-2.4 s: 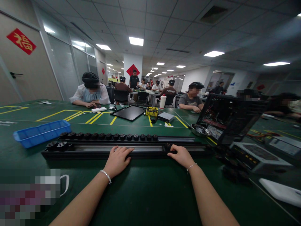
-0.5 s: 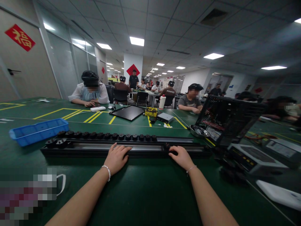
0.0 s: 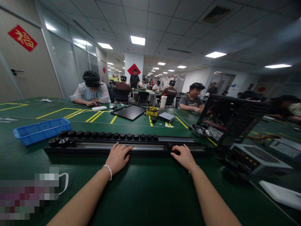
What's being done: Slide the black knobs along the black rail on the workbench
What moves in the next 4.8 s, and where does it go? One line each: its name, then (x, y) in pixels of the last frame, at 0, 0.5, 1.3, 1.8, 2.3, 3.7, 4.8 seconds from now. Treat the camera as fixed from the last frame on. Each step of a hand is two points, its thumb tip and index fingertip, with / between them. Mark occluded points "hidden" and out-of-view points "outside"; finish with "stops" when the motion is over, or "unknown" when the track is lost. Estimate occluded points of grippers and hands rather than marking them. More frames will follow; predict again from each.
right hand: (172, 154)/(172, 152) (172, 153)/(173, 153) (172, 152)/(173, 153) (172, 152)/(173, 152) (172, 153)/(173, 153) (174, 149)/(176, 150) (175, 149)/(174, 150)

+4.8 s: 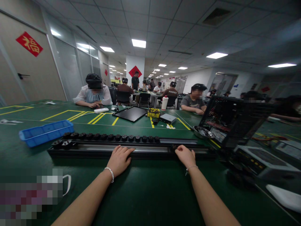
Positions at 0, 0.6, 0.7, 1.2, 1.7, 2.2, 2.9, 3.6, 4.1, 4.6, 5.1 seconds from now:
right hand: (177, 150)/(176, 152) (177, 149)/(177, 143) (174, 149)/(173, 142) (172, 149)/(170, 145) (174, 149)/(173, 142) (174, 149)/(175, 145) stops

